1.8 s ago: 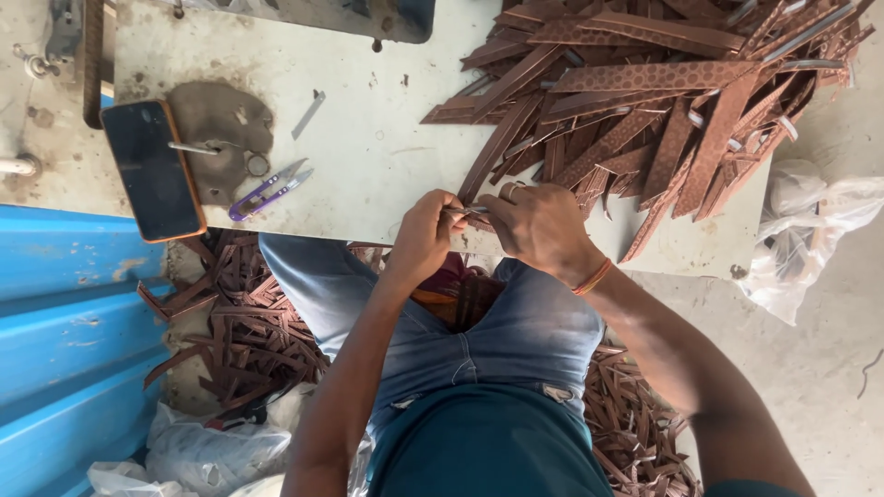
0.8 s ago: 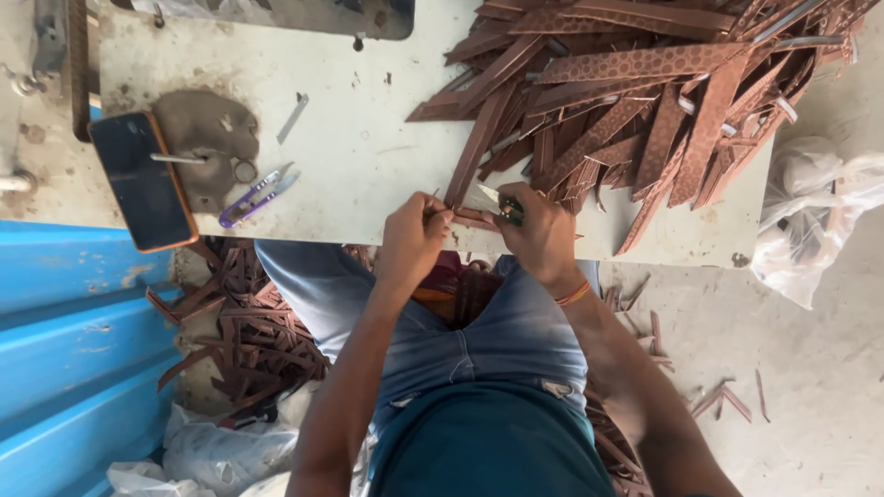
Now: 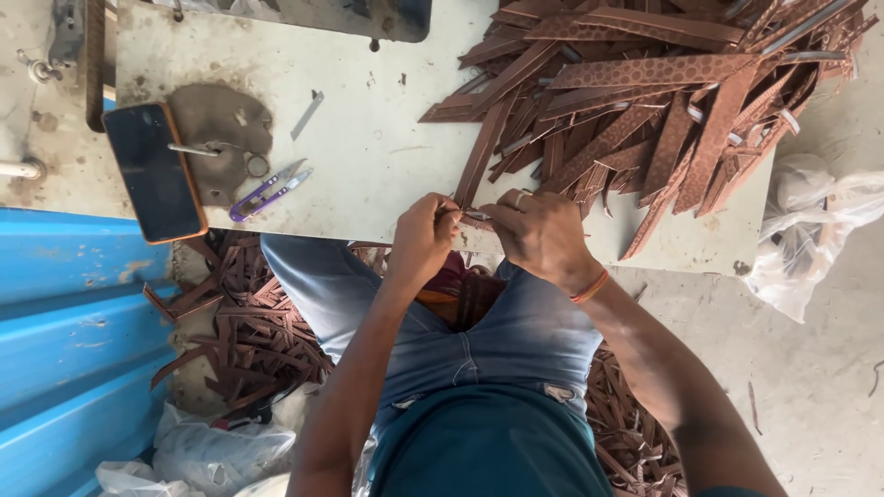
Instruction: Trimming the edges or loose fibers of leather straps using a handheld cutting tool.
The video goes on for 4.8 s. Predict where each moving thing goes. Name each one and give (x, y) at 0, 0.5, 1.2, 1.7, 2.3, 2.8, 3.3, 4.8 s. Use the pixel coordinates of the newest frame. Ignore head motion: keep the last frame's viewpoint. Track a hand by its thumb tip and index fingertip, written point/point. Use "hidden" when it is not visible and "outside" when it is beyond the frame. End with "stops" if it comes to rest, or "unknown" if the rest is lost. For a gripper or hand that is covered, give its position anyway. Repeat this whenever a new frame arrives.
green-handled thread snips: (478, 215) (477, 211) (493, 221) (474, 220) (489, 223) (511, 219) (475, 268) (708, 157)
brown V-shaped leather strap: (481, 155) (483, 155) (489, 158) (489, 158) (492, 162) (497, 161) (457, 202) hidden
brown V-shaped leather strap: (670, 69) (670, 69) (670, 69) (670, 69) (670, 69) (670, 69) (670, 69) (643, 104)
left hand: (455, 212)/(454, 215) (455, 213)/(453, 217) (445, 221)/(443, 214) (451, 221)/(449, 213) (448, 222)/(449, 213) (446, 225)/(452, 212) (413, 262)/(416, 252) (441, 271)/(440, 266)
right hand: (490, 216)/(486, 212) (486, 212)/(485, 206) (481, 230)/(491, 203) (479, 226)/(478, 210) (484, 230)/(479, 215) (482, 229)/(495, 208) (480, 273)/(471, 253) (685, 132)/(706, 142)

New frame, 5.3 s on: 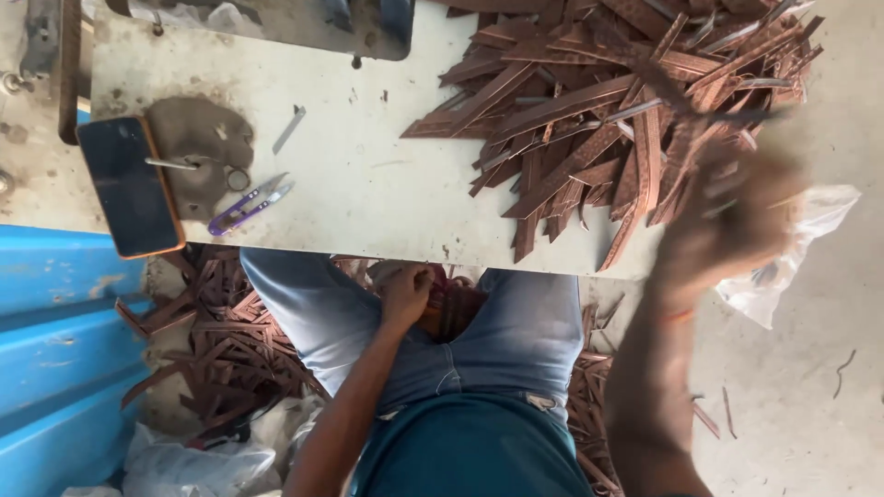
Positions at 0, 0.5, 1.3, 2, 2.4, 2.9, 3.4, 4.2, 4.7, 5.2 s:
green-handled thread snips: (722, 196) (600, 194) (514, 222) (468, 241) (481, 238) (505, 237) (469, 228) (465, 225) (467, 229) (476, 233)
brown V-shaped leather strap: (670, 94) (545, 133) (474, 169) (471, 163) (471, 163) (460, 162) (461, 159) (460, 161) (479, 170) (482, 170)
left hand: (432, 276)/(429, 273) (433, 277)/(429, 273) (451, 248)/(450, 233) (458, 240)/(445, 217) (453, 231)/(444, 222) (447, 223)/(445, 222) (447, 223)/(443, 222) (446, 225)/(442, 227) stops
right hand: (725, 139)/(719, 138) (590, 174)/(600, 171) (495, 216)/(510, 204) (460, 231)/(462, 221) (479, 236)/(480, 221) (479, 235)/(490, 210) (478, 228)/(475, 221) (473, 229)/(472, 218) (473, 226)/(473, 220) (477, 223)/(480, 226)

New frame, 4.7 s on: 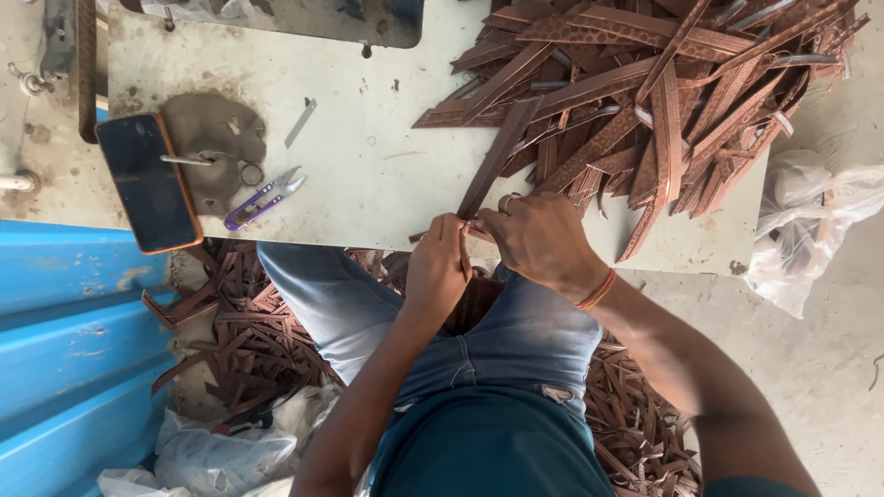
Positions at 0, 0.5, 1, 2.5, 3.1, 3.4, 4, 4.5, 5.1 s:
green-handled thread snips: (478, 225) (487, 229) (497, 233) (509, 226) (503, 232) (481, 227) (503, 240) (522, 255) (646, 128)
brown V-shaped leather strap: (490, 166) (494, 166) (494, 182) (484, 161) (491, 161) (488, 162) (491, 163) (525, 181) hidden
brown V-shaped leather strap: (667, 121) (667, 121) (667, 121) (667, 121) (667, 121) (667, 121) (667, 121) (667, 121) (586, 174)
left hand: (461, 232)/(457, 231) (458, 227)/(453, 228) (453, 225)/(456, 228) (452, 223)/(453, 225) (451, 224)/(449, 223) (446, 225)/(445, 224) (445, 224)/(446, 227) (437, 292)/(437, 299) (454, 267)/(453, 268)
right hand: (484, 223)/(484, 216) (488, 220)/(491, 222) (482, 234)/(495, 222) (489, 225)/(495, 215) (495, 234)/(503, 212) (485, 231)/(484, 219) (490, 240)/(499, 218) (505, 251)/(498, 240) (633, 151)/(652, 122)

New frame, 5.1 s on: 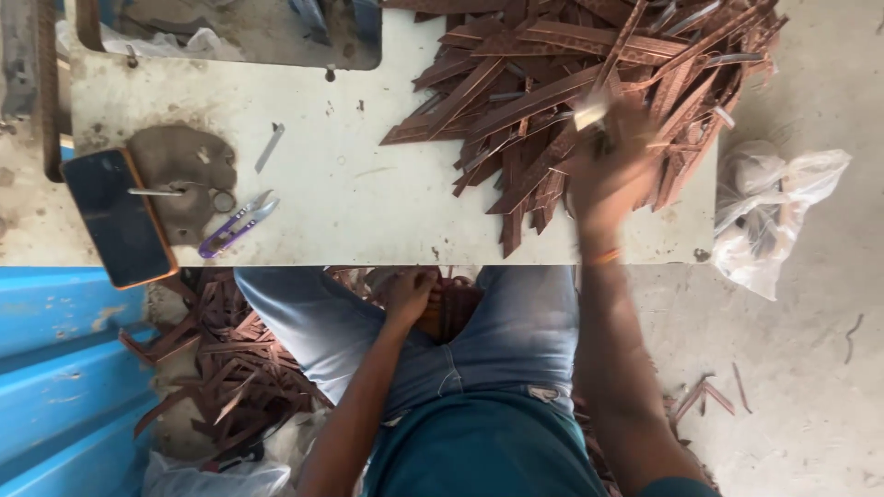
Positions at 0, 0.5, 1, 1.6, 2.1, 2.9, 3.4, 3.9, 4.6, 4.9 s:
green-handled thread snips: (595, 121) (525, 221) (478, 235) (464, 237) (468, 235) (463, 238) (476, 239) (444, 229) stops
brown V-shaped leather strap: (540, 168) (472, 220) (387, 185) (424, 195) (423, 198) (439, 176) stops
left hand: (434, 274)/(434, 276) (470, 247)/(441, 201) (404, 231)/(414, 231) (427, 266)/(434, 264) (420, 248)/(418, 255) (428, 231)/(422, 231) (424, 228)/(422, 226) (422, 230)/(421, 228) (414, 232)/(414, 229) (421, 231)/(417, 231)
right hand: (586, 144)/(599, 115) (523, 189)/(505, 205) (456, 235)/(465, 220) (443, 242)/(448, 225) (457, 233)/(458, 224) (466, 244)/(461, 225) (456, 240)/(457, 216) (450, 234)/(448, 221) stops

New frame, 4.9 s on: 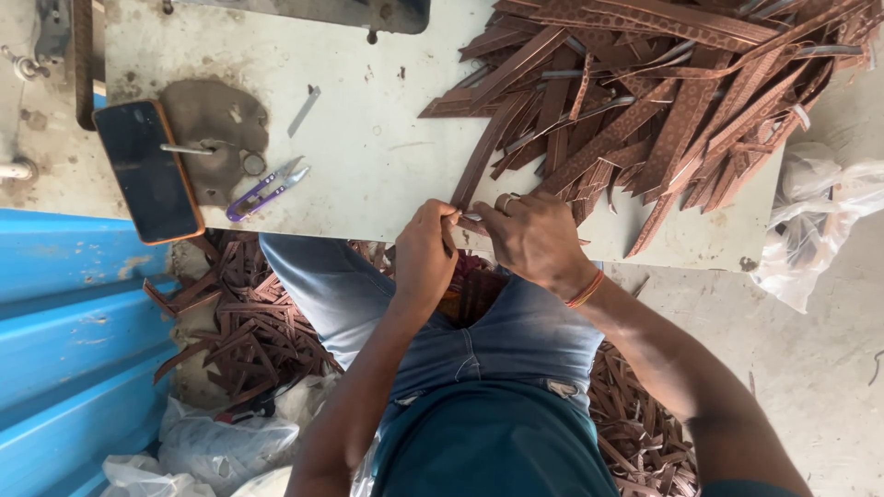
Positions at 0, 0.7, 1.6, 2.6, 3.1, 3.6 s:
green-handled thread snips: (472, 217) (468, 214) (487, 227) (470, 219) (470, 222) (496, 236)
left hand: (452, 214)/(447, 214) (443, 214)/(445, 212) (440, 216)/(444, 215) (432, 216)/(431, 218) (432, 215)/(432, 216) (417, 221)/(422, 227)
right hand: (485, 221)/(479, 207) (472, 212)/(478, 207) (478, 220)/(486, 204) (480, 219)/(482, 217) (474, 222)/(478, 217) (495, 241)/(491, 232)

